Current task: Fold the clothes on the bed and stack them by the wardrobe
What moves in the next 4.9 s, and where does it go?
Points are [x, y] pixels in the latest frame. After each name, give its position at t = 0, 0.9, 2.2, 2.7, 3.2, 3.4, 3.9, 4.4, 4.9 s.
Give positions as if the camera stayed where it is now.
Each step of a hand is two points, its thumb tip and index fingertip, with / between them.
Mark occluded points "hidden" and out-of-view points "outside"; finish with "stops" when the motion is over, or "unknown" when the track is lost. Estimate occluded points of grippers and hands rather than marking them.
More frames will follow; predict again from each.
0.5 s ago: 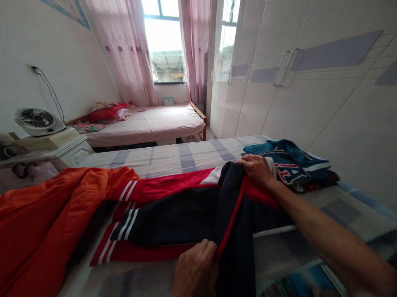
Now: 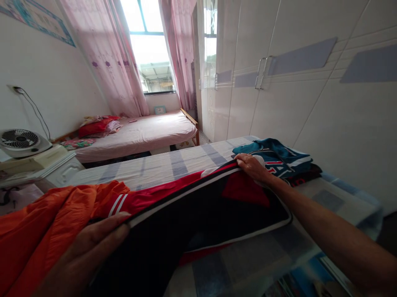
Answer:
red, navy and white zip jacket: [195, 213] [196, 217] [190, 216] [188, 217] [193, 217] [195, 217] [197, 213] [148, 227] [150, 230]
left hand: [126, 208]/[131, 206] [149, 194]/[150, 192] [187, 225]/[193, 220] [136, 220]/[135, 212] [156, 223]/[156, 209] [186, 226]/[186, 207] [205, 214]/[202, 199] [162, 222]/[168, 213] outside/[110, 287]
right hand: [237, 159]/[232, 161] [233, 162]/[234, 168] [230, 177]/[226, 178] [229, 185]/[226, 185] [272, 181]/[274, 180] [266, 188]/[265, 193] [264, 197]/[262, 193] [139, 194]/[144, 189] [159, 185]/[167, 181]

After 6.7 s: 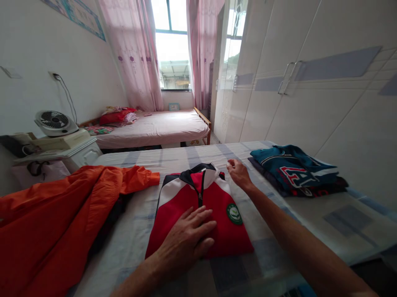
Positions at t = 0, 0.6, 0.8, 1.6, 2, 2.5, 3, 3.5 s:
left hand: [212, 237]/[219, 223] [192, 166]/[190, 165] [192, 165]/[190, 165] [180, 155]/[181, 156] [183, 176]/[186, 171] [185, 191]/[190, 188] [176, 186]/[180, 185] [215, 176]/[212, 179]
right hand: [224, 164]/[223, 163] [213, 170]/[213, 170] [217, 167]/[217, 167] [219, 160]/[217, 161] [213, 175]/[208, 168] [223, 183]/[221, 182] [231, 183]/[225, 183] [222, 190]/[215, 189]

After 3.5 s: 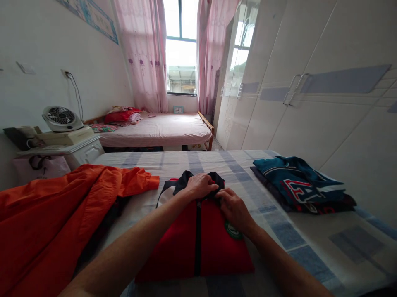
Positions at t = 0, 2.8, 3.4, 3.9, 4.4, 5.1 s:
red, navy and white zip jacket: [198, 231] [340, 164] [344, 200] stops
orange hooded jacket: [56, 219] [56, 219] [56, 219] [56, 219] [44, 221] [122, 180]
left hand: [216, 185]/[212, 188] [220, 200]/[221, 195] [187, 216]/[191, 210] [176, 220]/[185, 210] [94, 199]/[91, 188] [173, 174]/[172, 178]
right hand: [222, 201]/[215, 198] [326, 181]/[330, 179] [322, 172]/[338, 160] [262, 174]/[265, 165] [234, 194]/[232, 188] [234, 194]/[230, 188]

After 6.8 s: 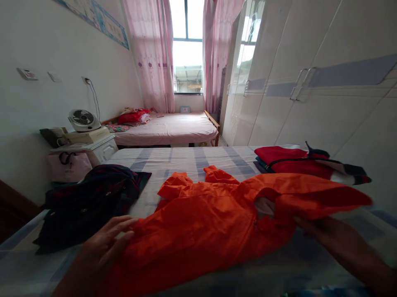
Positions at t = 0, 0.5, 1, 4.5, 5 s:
orange hooded jacket: [214, 224] [206, 230] [186, 202] [203, 227] [199, 223]
left hand: [134, 232]/[139, 223] [127, 253]/[130, 232] unknown
right hand: [290, 215]/[291, 214] [251, 194]/[249, 180] [260, 149]/[259, 148] [264, 185]/[257, 186] [261, 187]/[252, 188]

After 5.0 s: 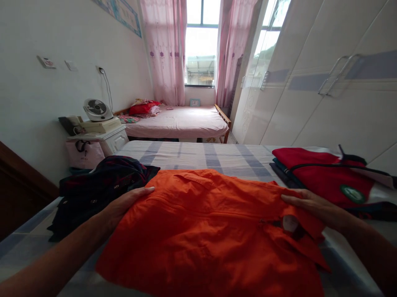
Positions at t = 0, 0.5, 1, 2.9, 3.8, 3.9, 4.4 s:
orange hooded jacket: [211, 231] [218, 122] [216, 170] [212, 206] [201, 200] stops
left hand: [157, 190]/[162, 187] [156, 96]/[139, 79] [163, 177]/[153, 167] [168, 168]/[168, 169] [164, 174]/[162, 167] [161, 175]/[163, 169] [172, 168]/[175, 162]
right hand: [283, 197]/[271, 196] [283, 99]/[279, 100] [266, 180]/[261, 175] [233, 163]/[238, 162] [247, 173]/[241, 170] [251, 171]/[247, 167] [244, 164]/[246, 165]

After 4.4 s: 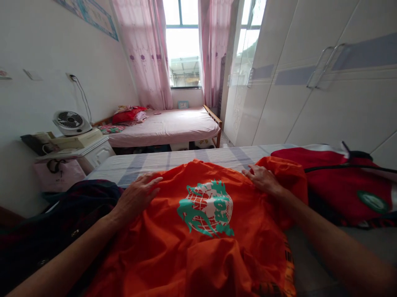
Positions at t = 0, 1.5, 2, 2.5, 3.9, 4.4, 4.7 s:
orange hooded jacket: [198, 227] [207, 228] [218, 227] [216, 209] [213, 234] [216, 235] [216, 241]
left hand: [158, 190]/[162, 182] [144, 265]/[158, 230] [134, 256]/[141, 248] [141, 218]/[138, 203] [131, 280]/[141, 258] [137, 284]/[140, 256] outside
right hand: [243, 173]/[245, 173] [264, 217]/[252, 200] [286, 235]/[279, 237] [275, 213]/[270, 196] [280, 209]/[282, 210] [283, 212]/[282, 213] [283, 213]/[282, 215]

